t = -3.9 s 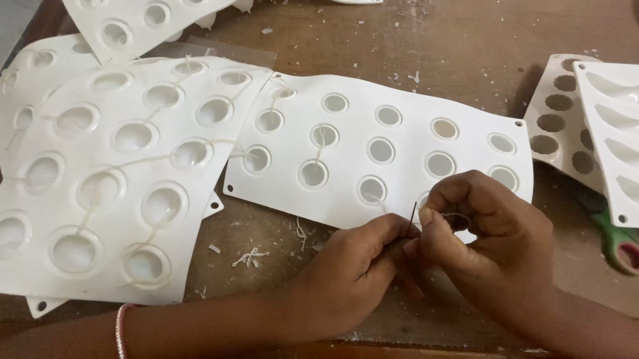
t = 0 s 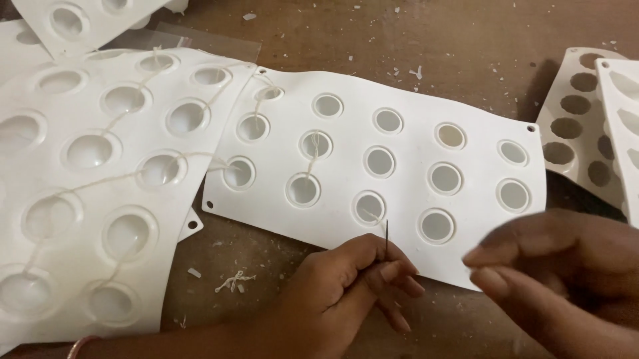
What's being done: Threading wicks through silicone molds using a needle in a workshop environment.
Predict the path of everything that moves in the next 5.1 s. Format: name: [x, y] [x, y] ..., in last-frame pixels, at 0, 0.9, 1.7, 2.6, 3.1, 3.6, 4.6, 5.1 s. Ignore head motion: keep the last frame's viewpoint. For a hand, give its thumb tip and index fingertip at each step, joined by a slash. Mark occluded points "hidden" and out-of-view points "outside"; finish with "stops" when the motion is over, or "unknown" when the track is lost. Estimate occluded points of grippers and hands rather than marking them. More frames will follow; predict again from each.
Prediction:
metal needle: [386, 241] [397, 251] [401, 252] [402, 252] [400, 251] [408, 254] [425, 260] [455, 297]
short white cotton wick: hidden [453, 255] [455, 254] [441, 238] [439, 239] [400, 251] [423, 211] [431, 231]
left hand: [394, 269]/[409, 278] [401, 287]/[423, 287] [403, 289]/[424, 284] [404, 285]/[430, 277] [387, 252]/[393, 230] [381, 248]/[379, 230] [377, 262]/[379, 190] [375, 239]/[413, 255]
right hand: [483, 269]/[495, 248] [426, 251]/[418, 238] [425, 253]/[417, 240] [420, 243]/[413, 230] [415, 241]/[410, 230] [406, 249]/[378, 253] [441, 230]/[432, 234] [449, 248]/[440, 259]

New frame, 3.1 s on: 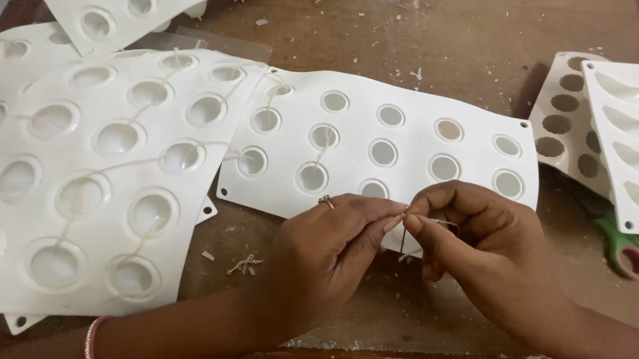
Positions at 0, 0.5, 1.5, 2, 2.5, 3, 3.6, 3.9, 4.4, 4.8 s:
white silicone mold with fifteen small round cavities: [381, 154] [381, 154] [381, 154] [381, 154] [381, 154] [381, 154] [381, 154] [392, 169] [407, 131] [370, 78]
metal needle: [403, 236] [411, 239] [427, 245] [455, 279] [452, 260] [448, 217] [441, 151] [473, 122] [533, 152] [442, 159]
short white cotton wick: [439, 221] [403, 232] [425, 199] [433, 217] [435, 213] [448, 194] [526, 211] [525, 151] hidden hidden
left hand: [391, 229]/[396, 209] [386, 227]/[384, 210] [382, 239]/[383, 175] [380, 217]/[415, 235] [393, 236]/[401, 244] [397, 243]/[410, 244] [343, 245]/[372, 177] [367, 259]/[386, 173] [388, 140]/[398, 141] [326, 71]/[366, 91]
right hand: [418, 226]/[412, 217] [409, 232]/[382, 237] [442, 216]/[433, 221] [450, 233]/[441, 244] [449, 230]/[441, 233] [460, 213]/[442, 201] [518, 206]/[489, 175] [549, 176]/[516, 159] outside/[588, 231] [509, 213]/[501, 193]

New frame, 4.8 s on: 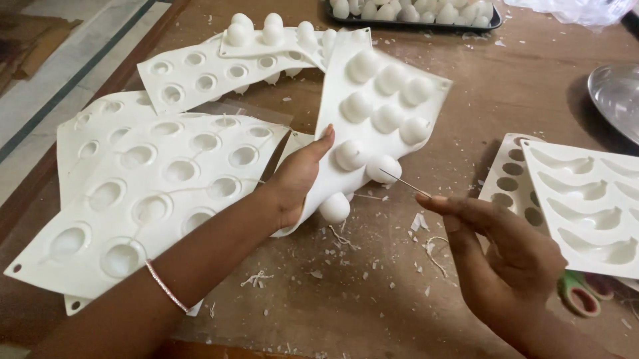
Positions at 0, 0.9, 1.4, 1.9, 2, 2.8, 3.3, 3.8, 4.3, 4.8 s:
white silicone mold with fifteen small round cavities: [361, 135] [350, 152] [347, 153] [346, 156] [347, 156] [349, 158] [361, 172] [360, 173] [368, 175] [384, 198]
metal needle: [403, 182] [386, 172] [394, 176] [391, 174] [391, 173] [395, 184] hidden hidden hidden hidden
short white cotton wick: hidden hidden [441, 224] [440, 222] [441, 222] [438, 226] [435, 225] [408, 227] [427, 248] [428, 249]
left hand: [330, 128]/[358, 143] [339, 136]/[349, 143] [336, 135]/[349, 144] [334, 136]/[347, 144] [335, 137]/[348, 144] [372, 199]/[368, 162] [386, 231]/[383, 170] [328, 183]/[342, 171] [364, 192]/[363, 181] [392, 190]/[398, 170]
right hand: [447, 217]/[440, 203] [407, 208]/[402, 183] [413, 206]/[408, 191] [412, 206]/[404, 191] [413, 206]/[404, 191] [415, 210]/[406, 193] [413, 214]/[403, 195] [411, 206]/[399, 202] [402, 209]/[386, 205] [402, 215]/[389, 215]

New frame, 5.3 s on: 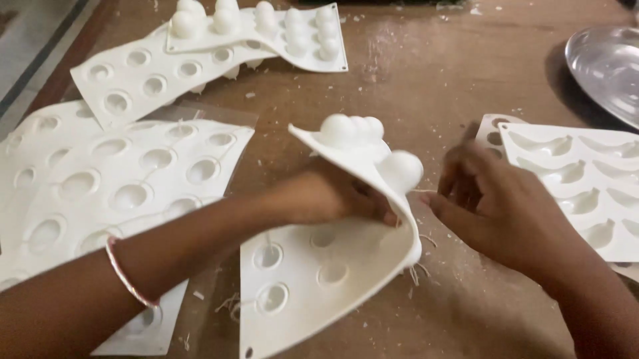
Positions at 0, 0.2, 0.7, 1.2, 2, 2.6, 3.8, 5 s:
white silicone mold with fifteen small round cavities: [364, 234] [387, 225] [373, 255] [385, 230] [385, 230] [385, 230] [385, 230] [415, 218]
metal needle: hidden hidden hidden [385, 215] [395, 198] [386, 214] [420, 164] [532, 84]
left hand: [386, 203]/[387, 193] [394, 207]/[398, 191] [397, 210]/[394, 204] [386, 202]/[391, 199] [388, 206]/[397, 197] [383, 241]/[377, 201] [369, 241]/[371, 205] [417, 300]/[416, 263]
right hand: [431, 202]/[444, 177] [425, 208]/[397, 167] [387, 238]/[380, 206] [420, 198]/[413, 188] [385, 217]/[391, 209] [406, 218]/[399, 207] [413, 187]/[408, 186] [526, 112]/[502, 107]

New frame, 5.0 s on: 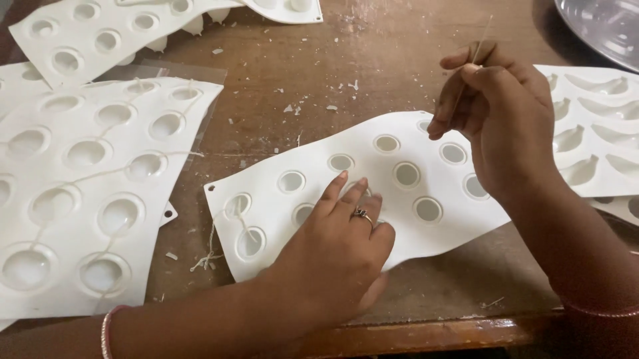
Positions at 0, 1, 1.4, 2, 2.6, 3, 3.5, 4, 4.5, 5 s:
white silicone mold with fifteen small round cavities: [379, 189] [329, 143] [340, 166] [332, 149] [314, 130] [313, 130] [313, 131] [314, 137] [361, 223] [364, 216]
metal needle: [481, 40] hidden hidden hidden hidden hidden hidden hidden hidden [373, 198]
short white cotton wick: hidden hidden hidden hidden [344, 153] [348, 146] [346, 147] [352, 164] [352, 164] [372, 214]
left hand: [379, 268]/[375, 231] [307, 107]/[325, 128] [335, 131]/[350, 140] [311, 109]/[327, 131] [279, 79]/[311, 93] [275, 77]/[307, 93] [276, 77]/[307, 91] [300, 100]/[317, 96] [367, 304]/[367, 259] [383, 309]/[362, 263]
right hand: [478, 70]/[455, 66] [403, 131]/[400, 115] [380, 161]/[380, 131] [371, 151]/[371, 135] [362, 152]/[363, 143] [369, 148]/[367, 137] [355, 157]/[345, 165] [433, 100]/[422, 95] [400, 137]/[399, 121] [383, 221]/[390, 209]

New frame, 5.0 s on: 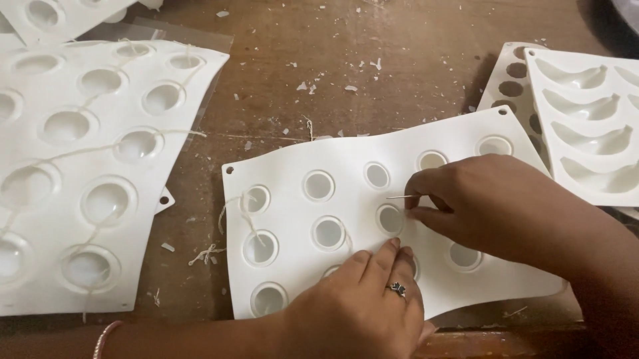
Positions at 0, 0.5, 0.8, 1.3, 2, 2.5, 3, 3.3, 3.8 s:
white silicone mold with fifteen small round cavities: [387, 219] [387, 219] [387, 219] [387, 219] [399, 213] [395, 193] [401, 163] stops
metal needle: [401, 196] [394, 192] [406, 166] [402, 199] [399, 173] [397, 138] [392, 118] [396, 115] [393, 103]
short white cotton wick: [401, 214] [406, 212] [409, 211] [414, 209] hidden hidden [371, 205] [376, 202] [363, 193]
left hand: [417, 324]/[394, 271] [416, 348]/[396, 261] [408, 328]/[395, 260] [410, 328]/[401, 277] [407, 318]/[391, 219] [397, 239]/[384, 174] [421, 189]/[369, 173] stops
right hand: [414, 223]/[419, 210] [419, 224]/[431, 214] [412, 208]/[408, 181] [421, 210]/[432, 210] [411, 201]/[409, 187] [395, 164]/[390, 151] [417, 171]/[407, 113] [415, 164]/[406, 116] [403, 179]/[399, 157]

